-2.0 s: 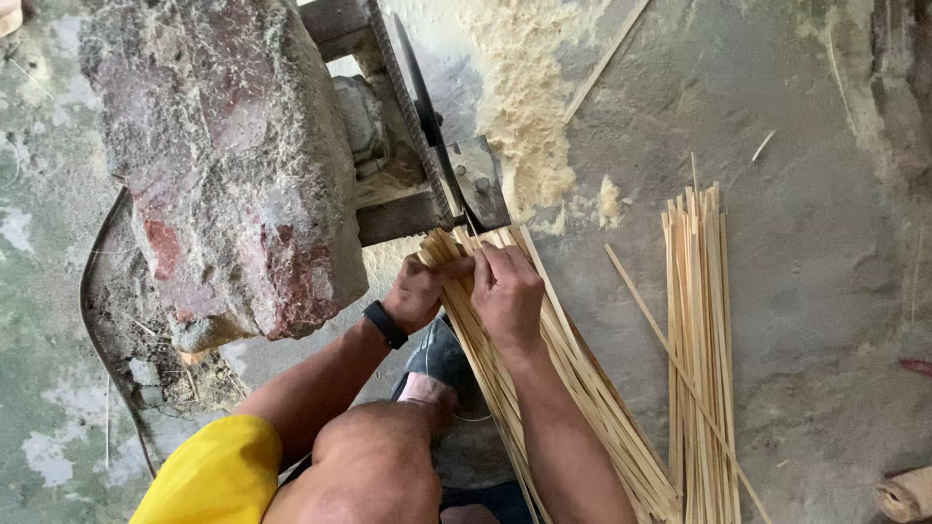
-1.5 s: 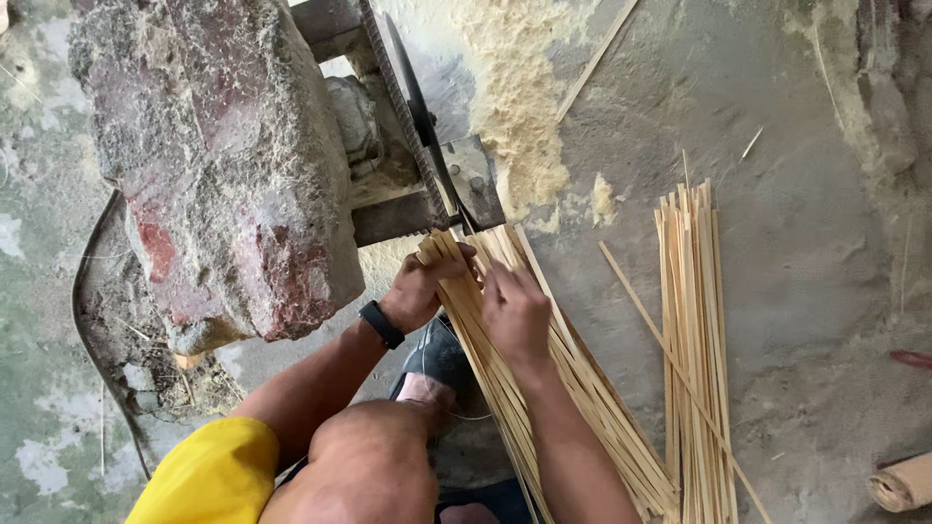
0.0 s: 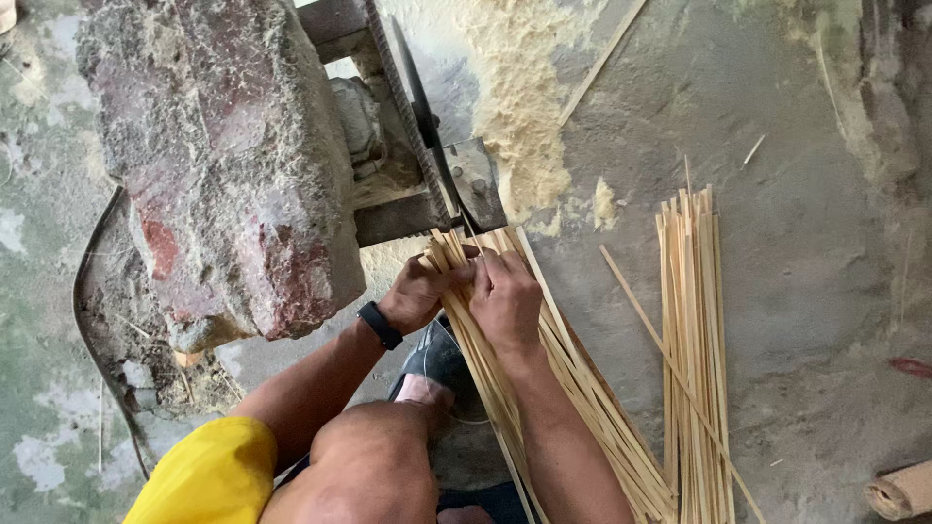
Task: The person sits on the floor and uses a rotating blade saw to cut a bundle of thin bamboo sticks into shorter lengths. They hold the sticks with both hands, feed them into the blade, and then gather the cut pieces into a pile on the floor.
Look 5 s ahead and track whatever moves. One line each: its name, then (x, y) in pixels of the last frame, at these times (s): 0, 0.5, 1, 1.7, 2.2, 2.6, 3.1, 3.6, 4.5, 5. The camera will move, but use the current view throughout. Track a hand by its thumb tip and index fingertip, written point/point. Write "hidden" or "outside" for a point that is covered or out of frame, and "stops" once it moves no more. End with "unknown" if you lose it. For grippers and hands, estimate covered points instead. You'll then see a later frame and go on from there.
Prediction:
right hand: (480, 263)/(483, 263) (504, 316)/(500, 309) (482, 267)/(481, 257) (498, 307)/(495, 299) (500, 285)/(501, 277) (492, 270)/(487, 268) (525, 322)/(519, 312) (497, 320)/(495, 316) (500, 296)/(501, 284) (510, 310)/(518, 291)

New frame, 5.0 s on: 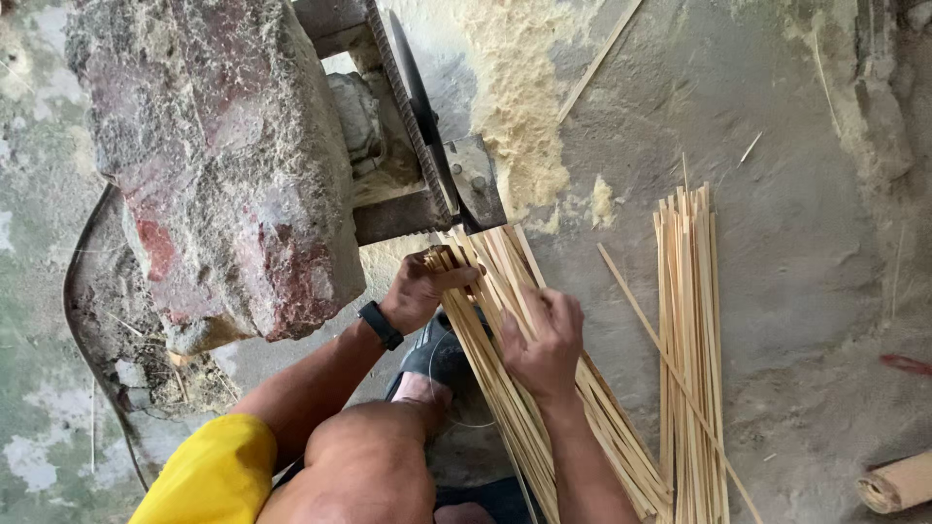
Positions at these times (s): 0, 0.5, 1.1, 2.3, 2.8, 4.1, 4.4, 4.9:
left hand: (470, 273)/(472, 268) (459, 271)/(465, 266) (467, 274)/(474, 257) (464, 267)/(465, 267) (460, 259)/(469, 251) (469, 267)/(467, 261) (461, 261)/(462, 258) (452, 261)/(460, 257)
right hand: (508, 308)/(517, 289) (486, 267)/(487, 258) (495, 290)/(492, 285) (503, 289)/(505, 278) (478, 255)/(476, 252) (493, 310)/(493, 304) (503, 295)/(502, 289) (487, 274)/(487, 269)

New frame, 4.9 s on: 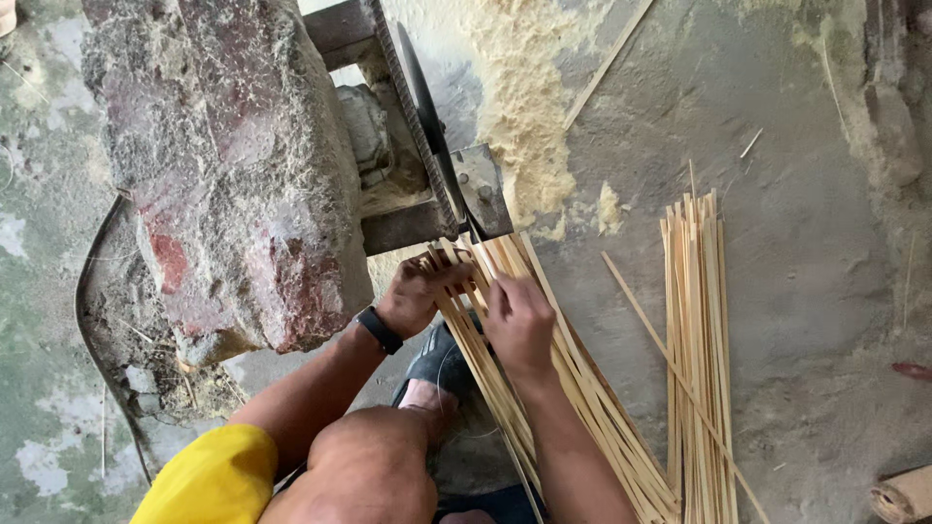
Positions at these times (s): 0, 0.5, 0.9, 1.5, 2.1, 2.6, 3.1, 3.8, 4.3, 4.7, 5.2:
left hand: (458, 267)/(466, 263) (467, 265)/(470, 258) (461, 275)/(467, 268) (468, 276)/(477, 261) (483, 277)/(484, 276) (467, 291)/(479, 274) (475, 275)/(475, 269) (465, 263)/(471, 261) (468, 270)/(468, 269) (467, 268)/(478, 255) (476, 276)/(477, 265)
right hand: (493, 280)/(493, 276) (510, 315)/(509, 310) (488, 270)/(488, 265) (500, 292)/(500, 284) (502, 310)/(500, 303) (511, 297)/(513, 287) (504, 318)/(505, 309) (509, 314)/(513, 300) (490, 268)/(490, 259) (500, 292)/(498, 286) (510, 314)/(515, 299)

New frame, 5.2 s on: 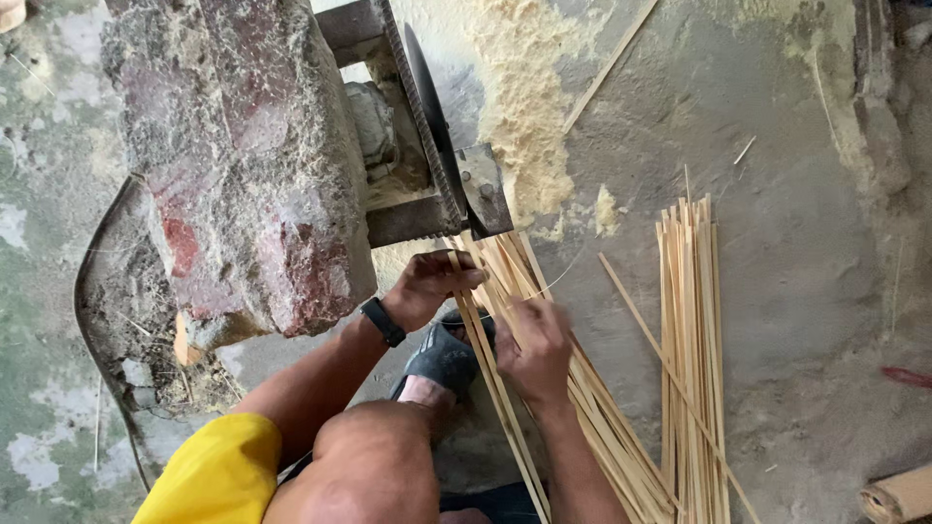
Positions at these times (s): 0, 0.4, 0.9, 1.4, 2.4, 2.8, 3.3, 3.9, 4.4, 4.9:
loose bunch of cut bamboo sticks: (580, 384) (580, 384) (580, 384) (580, 384) (562, 362) (568, 369) (702, 483) outside hidden hidden
thick bundle of bamboo sticks: (692, 362) (692, 362) (692, 362) (692, 362) (692, 362) (692, 362) (692, 362) (692, 362) (698, 379) (684, 394)
left hand: (475, 276)/(476, 265) (467, 284)/(478, 269) (462, 283)/(475, 271) (479, 271)/(472, 273) (468, 298)/(473, 295) (500, 313)/(503, 314) (520, 342)/(523, 339) (481, 333)/(479, 335) (493, 356)/(492, 353) (574, 348)/(574, 333)
right hand: (508, 314)/(514, 298) (483, 262)/(485, 256) (493, 282)/(494, 271) (511, 329)/(516, 309) (529, 368)/(575, 326) (548, 353)/(571, 330) (660, 489)/(680, 473) outside (617, 360)/(719, 342) (649, 359)/(678, 346)

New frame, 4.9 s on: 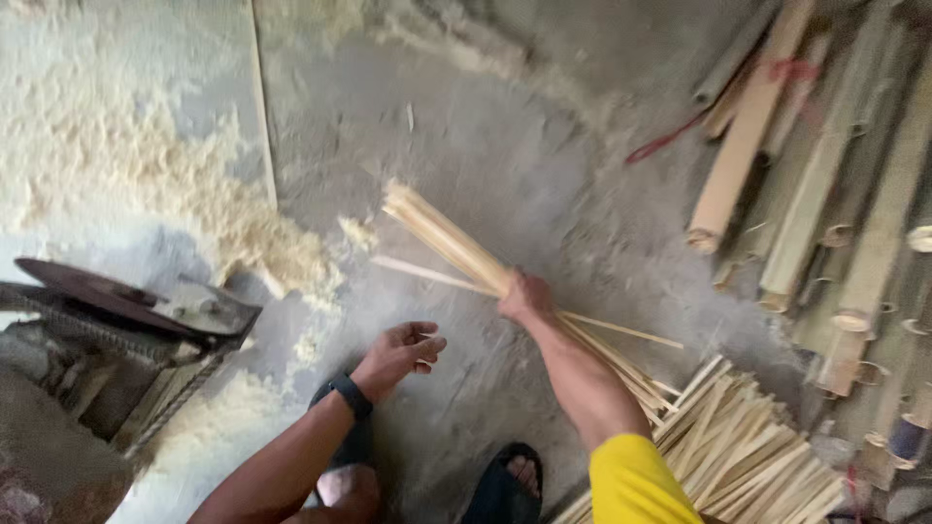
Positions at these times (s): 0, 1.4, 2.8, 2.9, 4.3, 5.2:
thick bundle of bamboo sticks: (524, 298) (427, 306) (437, 439) (424, 432) (338, 423) (352, 421)
left hand: (437, 340)/(435, 329) (527, 234)/(425, 94) (332, 343)/(335, 296) (345, 333)/(349, 305) (307, 362)/(309, 352) (316, 360)/(315, 353)
right hand: (499, 295)/(510, 268) (406, 299)/(423, 207) (454, 422)/(453, 365) (435, 427)/(432, 375) (359, 364)/(359, 360) (358, 369)/(356, 358)

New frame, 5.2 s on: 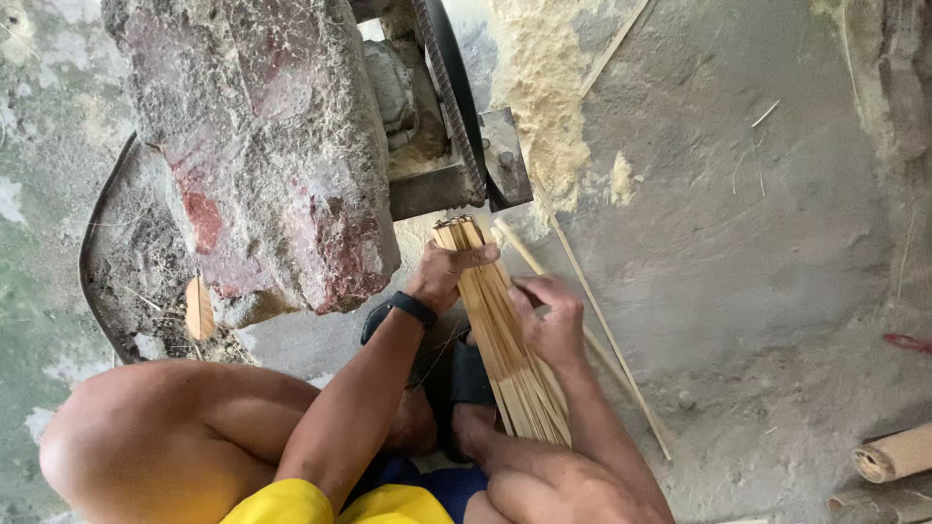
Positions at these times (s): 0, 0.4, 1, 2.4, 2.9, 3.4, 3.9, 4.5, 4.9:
right hand: (521, 289)/(524, 277) (523, 284)/(528, 278) (510, 249)/(518, 250) (532, 286)/(539, 271) (524, 272)/(523, 266) (509, 229)/(507, 226) (504, 233)/(504, 226) (513, 254)/(512, 250) (514, 243)/(512, 239)

